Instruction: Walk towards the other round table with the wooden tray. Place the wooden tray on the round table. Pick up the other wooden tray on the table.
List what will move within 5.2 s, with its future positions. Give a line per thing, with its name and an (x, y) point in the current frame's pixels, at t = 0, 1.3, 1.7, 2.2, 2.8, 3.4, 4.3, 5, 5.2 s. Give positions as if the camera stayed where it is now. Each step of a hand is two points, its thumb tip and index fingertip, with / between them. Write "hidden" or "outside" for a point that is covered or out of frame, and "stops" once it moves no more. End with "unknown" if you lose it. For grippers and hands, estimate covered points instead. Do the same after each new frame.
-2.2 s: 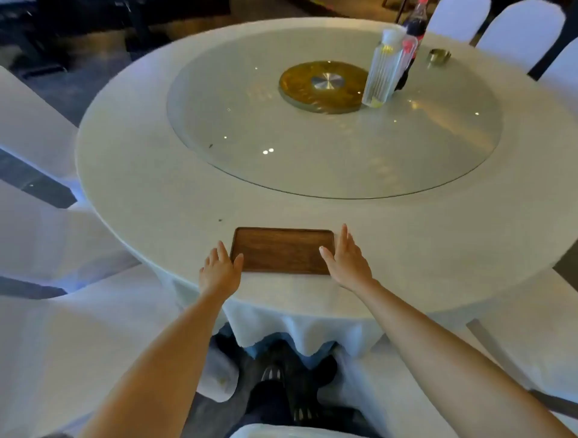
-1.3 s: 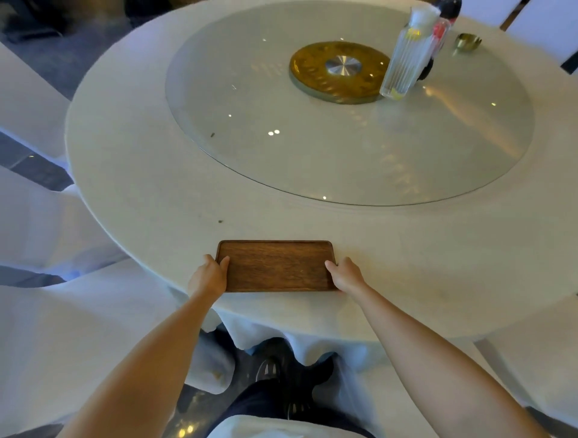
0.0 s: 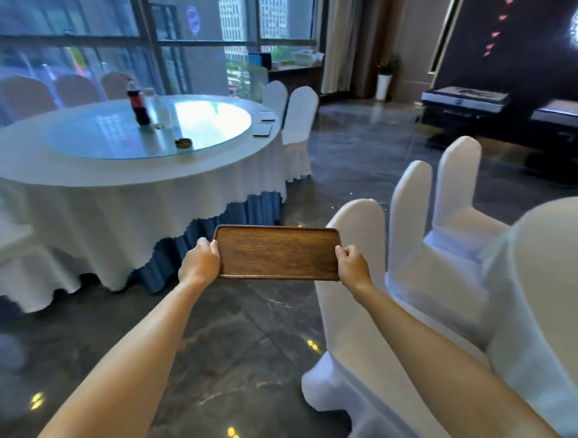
dark wooden tray: (277, 252) (259, 134) (280, 125) (285, 118) (268, 124) stops
left hand: (211, 238)/(208, 250) (234, 130)/(232, 137) (258, 122)/(256, 129) (266, 119)/(264, 126) (257, 130)/(260, 135) (260, 133)/(264, 136) (259, 123)/(261, 128) (269, 117)/(269, 123) (270, 118)/(270, 125)
right hand: (338, 245)/(335, 258) (283, 131)/(282, 135) (301, 123)/(301, 127) (300, 112)/(300, 116) (273, 118)/(276, 121) (266, 123)/(270, 124) (267, 117)/(266, 120) (272, 108)/(273, 111) (272, 111)/(274, 114)

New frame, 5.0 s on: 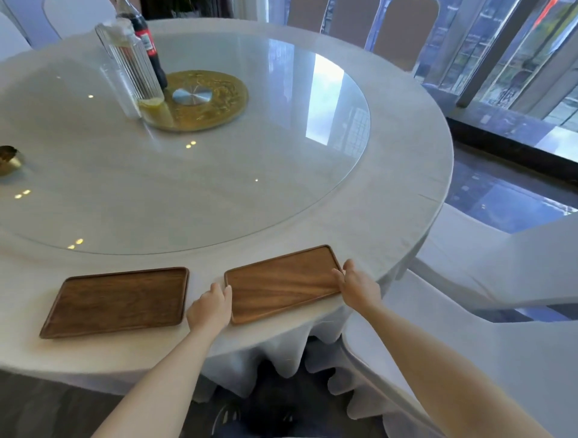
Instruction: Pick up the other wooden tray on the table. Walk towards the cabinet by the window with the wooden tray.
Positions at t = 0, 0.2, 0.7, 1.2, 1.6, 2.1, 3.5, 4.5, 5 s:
lighter wooden tray with diagonal grain: (284, 284) (284, 284) (268, 266) (155, 261) (113, 290) (116, 300) (230, 291) hidden hidden
left hand: (226, 281)/(215, 291) (233, 284)/(220, 296) (206, 264)/(197, 275) (77, 260)/(74, 272) (37, 288)/(38, 300) (44, 294)/(44, 305) (196, 268)/(167, 272) unknown
right hand: (336, 266)/(346, 272) (336, 271)/(345, 282) (327, 259)/(333, 274) (219, 255)/(229, 269) (175, 283)/(186, 295) (173, 297)/(183, 308) (283, 306)/(293, 316) unknown

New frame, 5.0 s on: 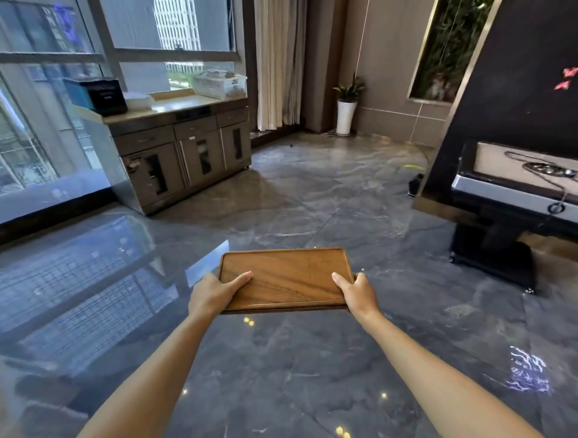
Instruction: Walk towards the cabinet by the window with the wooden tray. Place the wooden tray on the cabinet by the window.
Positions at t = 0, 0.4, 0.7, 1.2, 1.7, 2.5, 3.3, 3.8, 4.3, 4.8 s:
lighter wooden tray with diagonal grain: (284, 278) (301, 209) (298, 170) (269, 140) (260, 121) (224, 103) (187, 93) (172, 95) (167, 98) (166, 100)
left hand: (249, 269)/(229, 288) (278, 202)/(265, 216) (281, 163)/(269, 177) (257, 134)/(247, 146) (250, 117)/(244, 126) (217, 100)/(212, 108) (180, 90)/(177, 98) (164, 94)/(159, 100) (160, 96)/(155, 102) (159, 99)/(156, 103)
right hand: (333, 271)/(347, 276) (330, 202)/(337, 209) (321, 164)/(326, 171) (286, 135)/(290, 141) (272, 117)/(275, 121) (233, 99)/(235, 103) (194, 90)/(197, 92) (180, 92)/(182, 94) (176, 94)/(178, 98) (175, 97)/(177, 98)

